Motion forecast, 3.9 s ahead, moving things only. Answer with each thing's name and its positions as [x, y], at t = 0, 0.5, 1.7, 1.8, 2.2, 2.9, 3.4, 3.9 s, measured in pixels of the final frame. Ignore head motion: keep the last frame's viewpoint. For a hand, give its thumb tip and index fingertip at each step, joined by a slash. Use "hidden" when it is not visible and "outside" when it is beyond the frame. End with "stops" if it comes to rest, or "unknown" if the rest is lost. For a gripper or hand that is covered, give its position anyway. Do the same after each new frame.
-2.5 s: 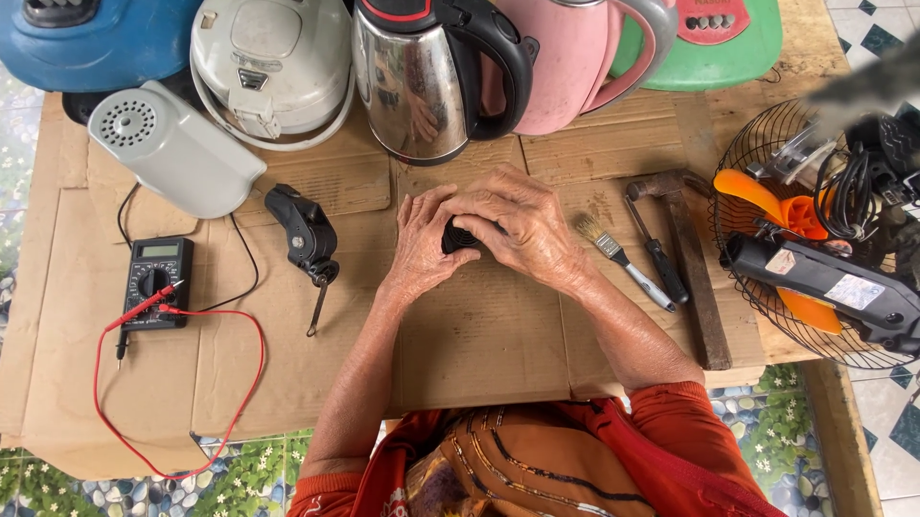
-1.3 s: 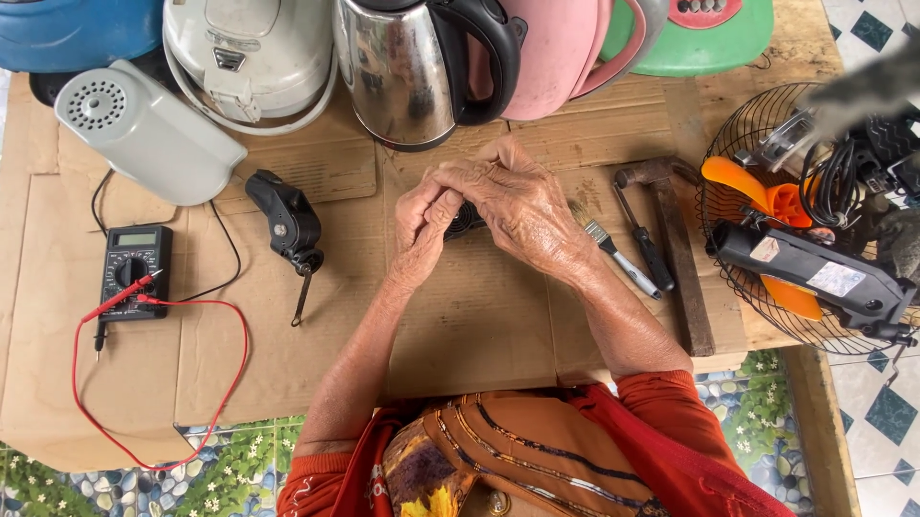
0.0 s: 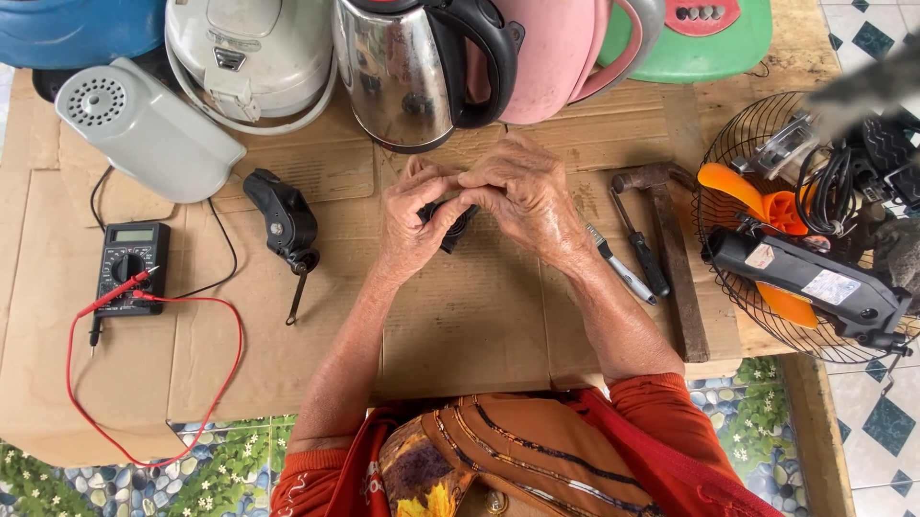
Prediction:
left hand: [473, 197]/[474, 186] [469, 192]/[462, 182] [459, 186]/[467, 175] [460, 189]/[463, 176] [466, 191]/[450, 186] [465, 199]/[454, 191] [441, 194]/[455, 175] [460, 196]/[451, 181]
right hand: [452, 190]/[461, 190] [444, 185]/[458, 169] [448, 178]/[443, 161] [451, 177]/[444, 163] [439, 190]/[450, 170] [432, 204]/[439, 172] [440, 187]/[437, 171] [433, 198]/[451, 165]

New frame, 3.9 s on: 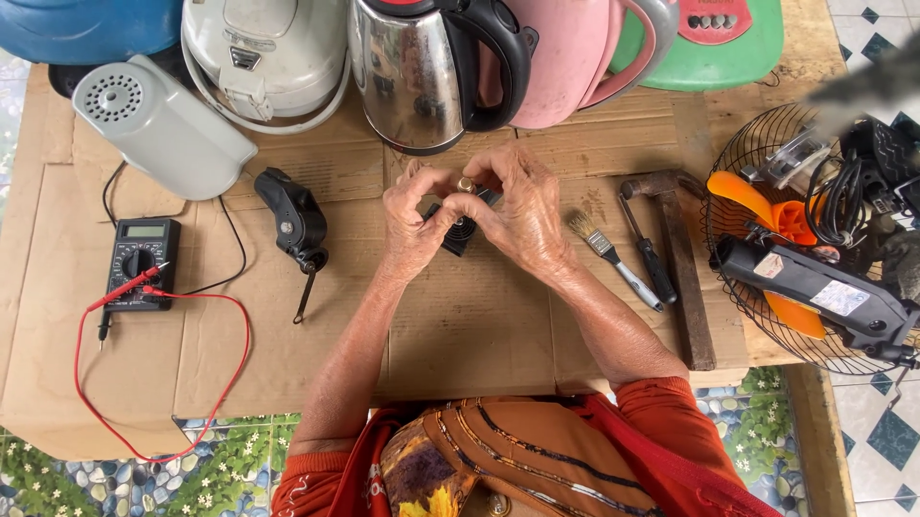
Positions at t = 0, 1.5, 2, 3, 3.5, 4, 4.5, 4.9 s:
right hand: [444, 198]/[463, 167] [459, 185]/[451, 151] [448, 186]/[457, 167] [457, 187]/[453, 171] [453, 190]/[460, 170] [450, 198]/[464, 156] [466, 178]/[462, 159] [452, 189]/[472, 167]

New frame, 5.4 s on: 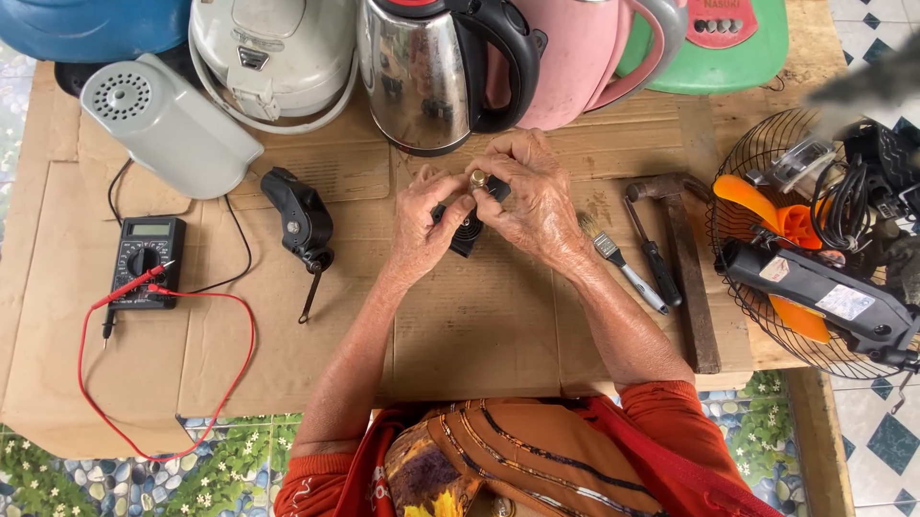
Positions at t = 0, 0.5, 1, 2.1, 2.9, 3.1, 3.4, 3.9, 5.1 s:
right hand: [473, 188]/[468, 172] [464, 195]/[479, 180] [457, 204]/[474, 167] [466, 185]/[465, 166] [469, 187]/[464, 157] [452, 199]/[468, 164] [467, 187]/[462, 168] [456, 194]/[465, 173] [458, 201]/[480, 171]

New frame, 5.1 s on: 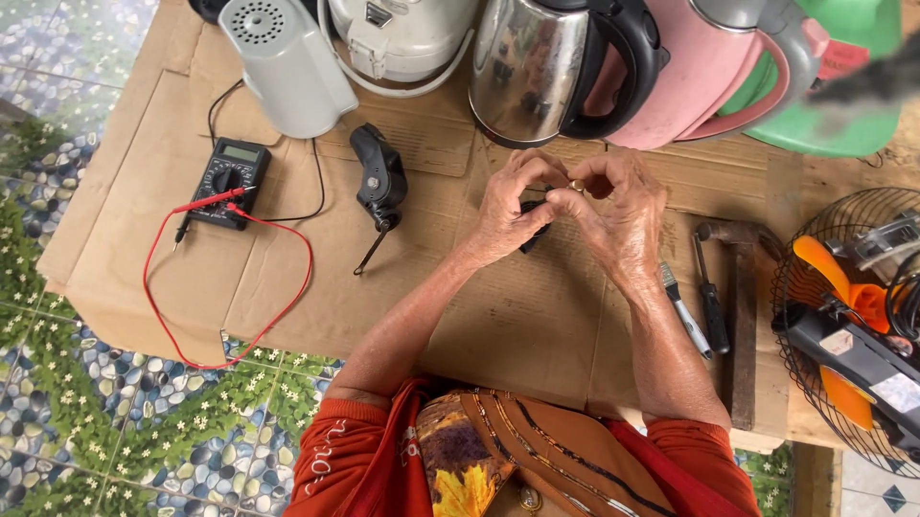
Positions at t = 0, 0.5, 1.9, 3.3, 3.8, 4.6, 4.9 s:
right hand: [545, 193]/[575, 169] [558, 186]/[574, 141] [551, 196]/[573, 157] [562, 181]/[561, 160] [547, 187]/[568, 169] [550, 189]/[560, 166] [551, 186]/[570, 148]

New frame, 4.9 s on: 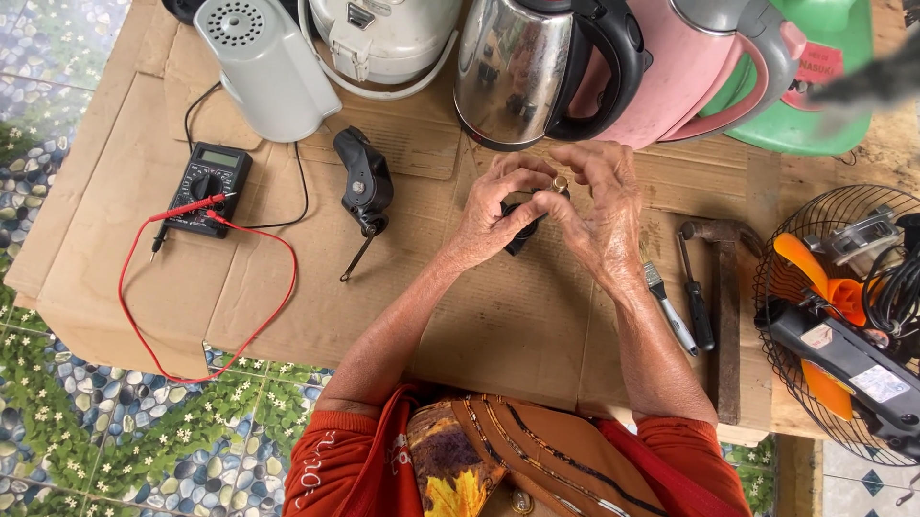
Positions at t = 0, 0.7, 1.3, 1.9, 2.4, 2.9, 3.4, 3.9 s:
right hand: [536, 189]/[554, 151] [541, 187]/[548, 161] [545, 183]/[548, 160] [552, 182]/[545, 159] [540, 185]/[549, 167] [531, 195]/[555, 175] [535, 191]/[554, 157] [547, 185]/[544, 163]

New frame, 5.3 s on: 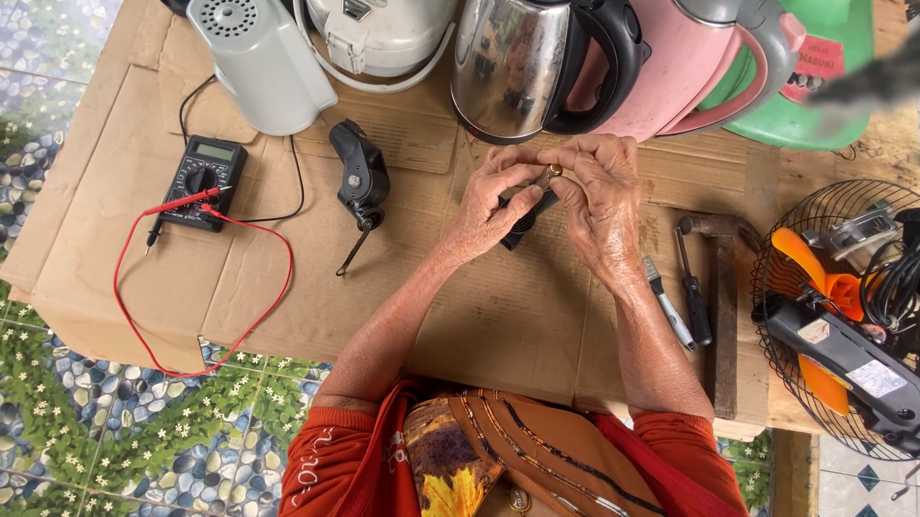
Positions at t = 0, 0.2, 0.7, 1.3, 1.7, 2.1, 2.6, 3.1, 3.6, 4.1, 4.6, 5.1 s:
right hand: [545, 172]/[543, 153] [526, 185]/[551, 157] [542, 176]/[538, 156] [538, 182]/[535, 156] [529, 187]/[551, 169] [537, 179]/[537, 155] [535, 182]/[546, 161] [529, 182]/[548, 157] [529, 180]/[540, 152] [530, 180]/[529, 155] [541, 172]/[542, 156] [525, 184]/[548, 166]

